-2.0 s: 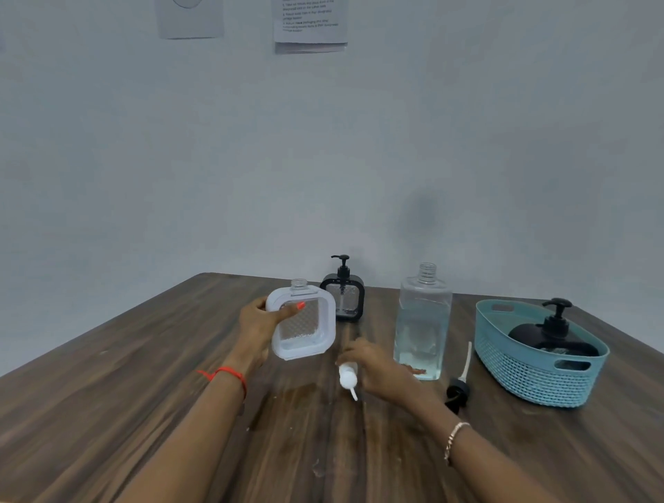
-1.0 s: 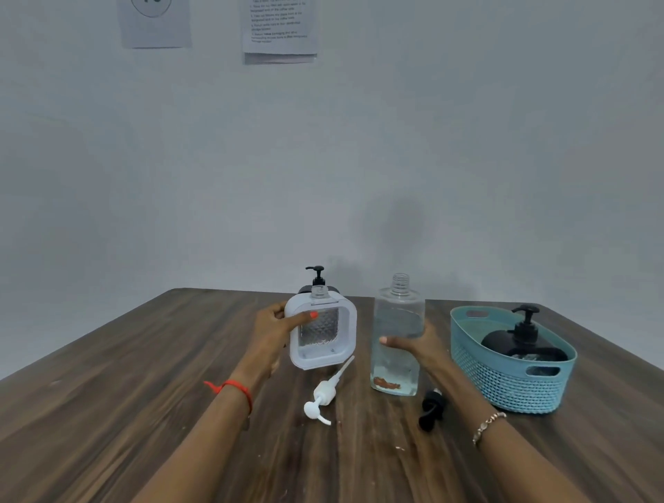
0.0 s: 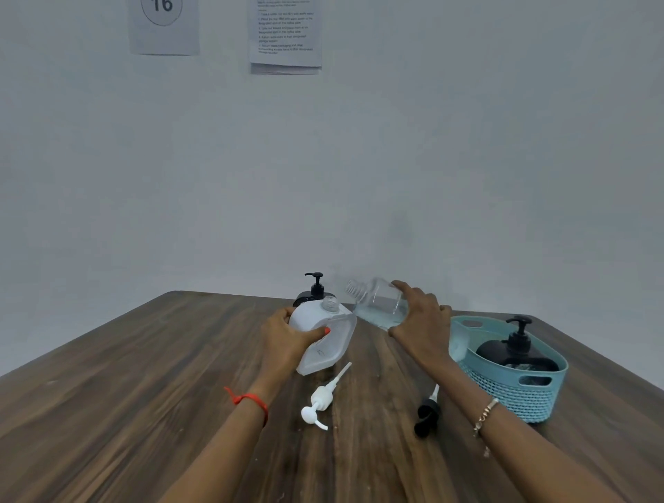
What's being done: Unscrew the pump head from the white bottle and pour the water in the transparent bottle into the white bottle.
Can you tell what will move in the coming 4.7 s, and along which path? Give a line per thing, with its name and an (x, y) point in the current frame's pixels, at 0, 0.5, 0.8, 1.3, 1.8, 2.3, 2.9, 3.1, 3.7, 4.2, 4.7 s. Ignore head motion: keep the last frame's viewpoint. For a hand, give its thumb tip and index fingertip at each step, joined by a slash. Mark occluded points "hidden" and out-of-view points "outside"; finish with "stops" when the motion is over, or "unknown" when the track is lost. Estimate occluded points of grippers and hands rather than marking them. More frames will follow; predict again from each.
white square dispenser bottle: (324, 335) (320, 331) (316, 329) (319, 330) (319, 333) (320, 336) (320, 340) (319, 342) (316, 345) stops
left hand: (331, 330)/(305, 316) (327, 327)/(302, 314) (329, 327)/(305, 316) (332, 327)/(308, 315) (330, 329)/(306, 317) (330, 332)/(306, 317) (330, 335)/(305, 322) (328, 336)/(304, 323) (324, 339)/(298, 325) stops
right hand: (387, 318)/(392, 281) (397, 321)/(389, 284) (391, 323)/(387, 285) (392, 325)/(385, 290) (396, 326)/(383, 289) (395, 324)/(382, 287) (395, 327)/(382, 290) (395, 327)/(381, 291) (387, 321)/(374, 284) (385, 322)/(374, 287) (387, 321)/(371, 282)

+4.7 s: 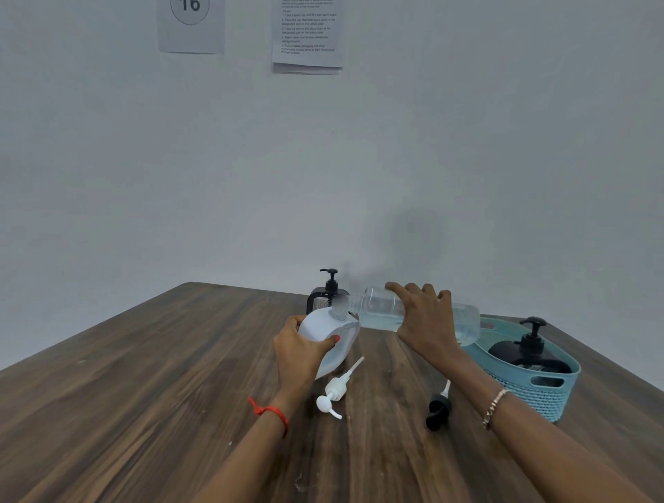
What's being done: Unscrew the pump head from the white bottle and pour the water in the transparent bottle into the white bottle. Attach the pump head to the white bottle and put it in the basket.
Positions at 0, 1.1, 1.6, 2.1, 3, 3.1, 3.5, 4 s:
white square dispenser bottle: (330, 340) (324, 340) (326, 330) (328, 325) (319, 325) (323, 325) (347, 329) (353, 325)
white pump head: (336, 389) (336, 389) (336, 389) (336, 389) (361, 316) (378, 275) (384, 224) (353, 274)
tall transparent bottle: (416, 315) (404, 318) (408, 331) (406, 328) (421, 342) stops
left hand: (338, 333)/(312, 320) (331, 327)/(307, 321) (326, 318)/(313, 309) (323, 315)/(315, 303) (315, 313)/(307, 303) (319, 314)/(312, 303) (341, 318)/(335, 303) (344, 308)/(340, 294)
right hand: (402, 317)/(388, 279) (389, 332)/(392, 286) (393, 335)/(406, 308) (388, 326)/(411, 294) (357, 330)/(351, 307) (373, 288)/(371, 267) (376, 232)/(378, 217) (349, 275)/(349, 265)

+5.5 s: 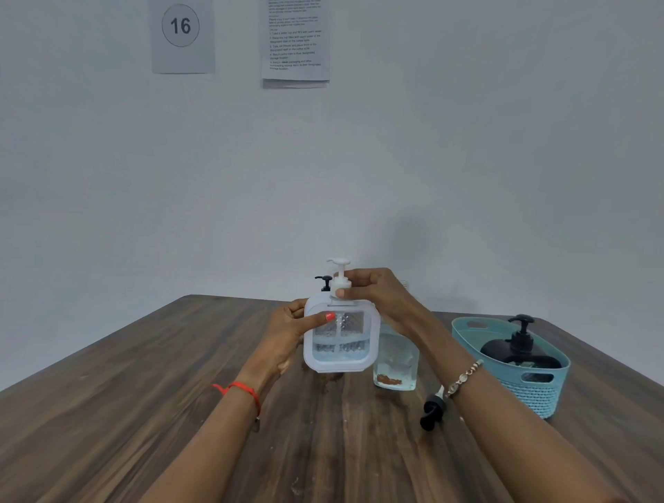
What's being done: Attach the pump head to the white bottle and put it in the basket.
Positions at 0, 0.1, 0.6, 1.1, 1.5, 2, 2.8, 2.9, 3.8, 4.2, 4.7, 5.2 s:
white square dispenser bottle: (341, 333) (341, 333) (343, 334) (343, 338) (342, 338) (345, 340) (439, 302) (464, 293) (499, 323) (494, 332) (488, 335) (480, 339)
white pump head: (340, 285) (341, 285) (343, 287) (343, 289) (341, 291) (346, 291) (443, 255) (467, 250) (503, 290) (505, 314) (501, 325) (498, 325)
left hand: (332, 317)/(330, 302) (333, 317)/(329, 301) (334, 319)/(330, 305) (336, 323)/(333, 311) (334, 323)/(330, 310) (341, 325)/(333, 310) (440, 286)/(427, 270) (462, 278)/(452, 261) (494, 308)/(485, 296) (496, 338)/(492, 327) (490, 333)/(477, 346) (504, 340)/(479, 323)
right hand: (333, 293)/(333, 282) (329, 295)/(336, 283) (327, 293)/(342, 290) (323, 295)/(342, 291) (334, 298)/(333, 287) (333, 294)/(339, 289) (458, 293)/(466, 265) (485, 285)/(491, 257) (524, 320)/(517, 295) (531, 338)/(522, 330) (528, 334)/(534, 345) (534, 326)/(525, 330)

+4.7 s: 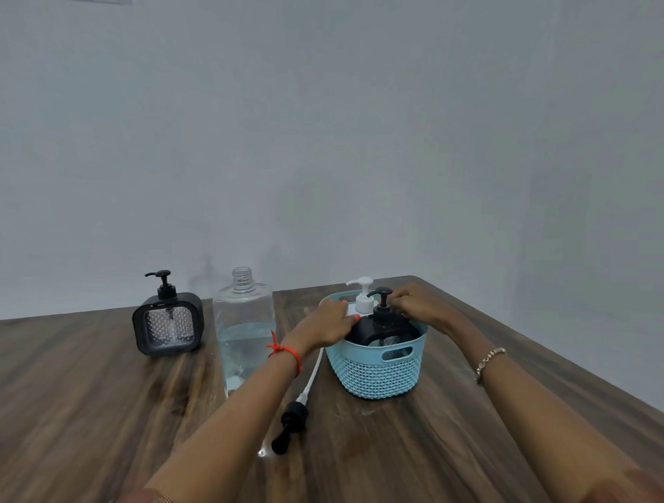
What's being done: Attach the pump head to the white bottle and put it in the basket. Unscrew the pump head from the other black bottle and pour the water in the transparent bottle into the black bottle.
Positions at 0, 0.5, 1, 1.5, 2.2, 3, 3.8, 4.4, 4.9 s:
black square dispenser bottle: (168, 324) (168, 324) (168, 324) (168, 324) (163, 325) (136, 345) (95, 374) (103, 379) (58, 394)
black pump head: (166, 290) (166, 290) (166, 290) (166, 290) (166, 289) (131, 291) (86, 307) (85, 308) (124, 279)
left hand: (353, 311)/(342, 328) (367, 316)/(346, 300) (295, 256)/(299, 249) (142, 313)/(147, 317) (158, 323)/(128, 309) (126, 338)/(116, 322) (77, 373)/(73, 340) (86, 376)/(80, 344) (54, 382)/(21, 372)
right hand: (390, 305)/(394, 318) (395, 295)/(386, 302) (311, 235)/(302, 231) (154, 312)/(155, 301) (148, 289)/(167, 281) (107, 302)/(129, 309) (79, 326)/(127, 278) (95, 326)/(88, 299) (118, 295)/(127, 262)

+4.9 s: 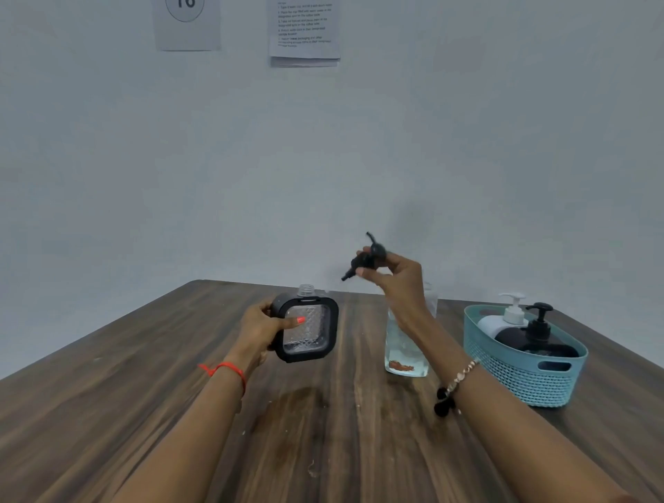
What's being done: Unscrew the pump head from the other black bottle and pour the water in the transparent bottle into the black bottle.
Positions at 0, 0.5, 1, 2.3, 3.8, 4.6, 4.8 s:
tall transparent bottle: (405, 334) (405, 334) (411, 326) (426, 297) (423, 297) stops
black square dispenser bottle: (306, 327) (318, 322) (337, 318) (342, 316) (339, 325) stops
black pump head: (364, 260) (363, 384) stops
left hand: (305, 319)/(292, 308) (317, 315)/(303, 304) (336, 316)/(321, 298) (347, 318)/(325, 298) (344, 327)/(322, 308) stops
right hand: (357, 270)/(363, 250) (374, 383)/(350, 369) (404, 317)/(432, 293) (414, 302)/(403, 263) (413, 301)/(391, 266) stops

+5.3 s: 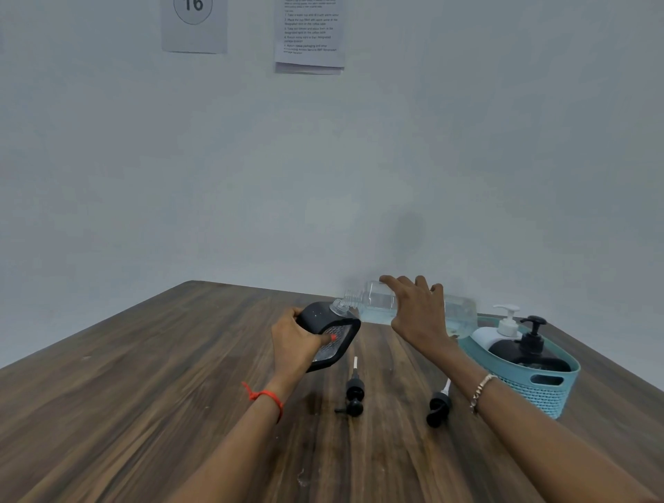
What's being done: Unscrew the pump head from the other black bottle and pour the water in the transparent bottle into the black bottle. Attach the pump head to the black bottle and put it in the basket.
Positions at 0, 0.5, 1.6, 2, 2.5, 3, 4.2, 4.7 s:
tall transparent bottle: (415, 307) (415, 306) (412, 307) (412, 306) (413, 309) (405, 317) (413, 332) (413, 332)
black pump head: (355, 390) (355, 390) (355, 390) (355, 390) (355, 390) (355, 390) (355, 390) (375, 338)
left hand: (336, 337)/(312, 317) (336, 338)/(311, 317) (333, 340)/(309, 320) (332, 341)/(308, 322) (334, 343)/(309, 324) (336, 342)/(312, 322) (324, 334)/(314, 318) (313, 329)/(302, 311)
right hand: (405, 312)/(383, 275) (402, 311)/(381, 273) (398, 312)/(377, 275) (399, 312)/(377, 275) (400, 312)/(378, 275) (386, 333)/(385, 285) (375, 371)/(356, 365) (371, 349)/(371, 337)

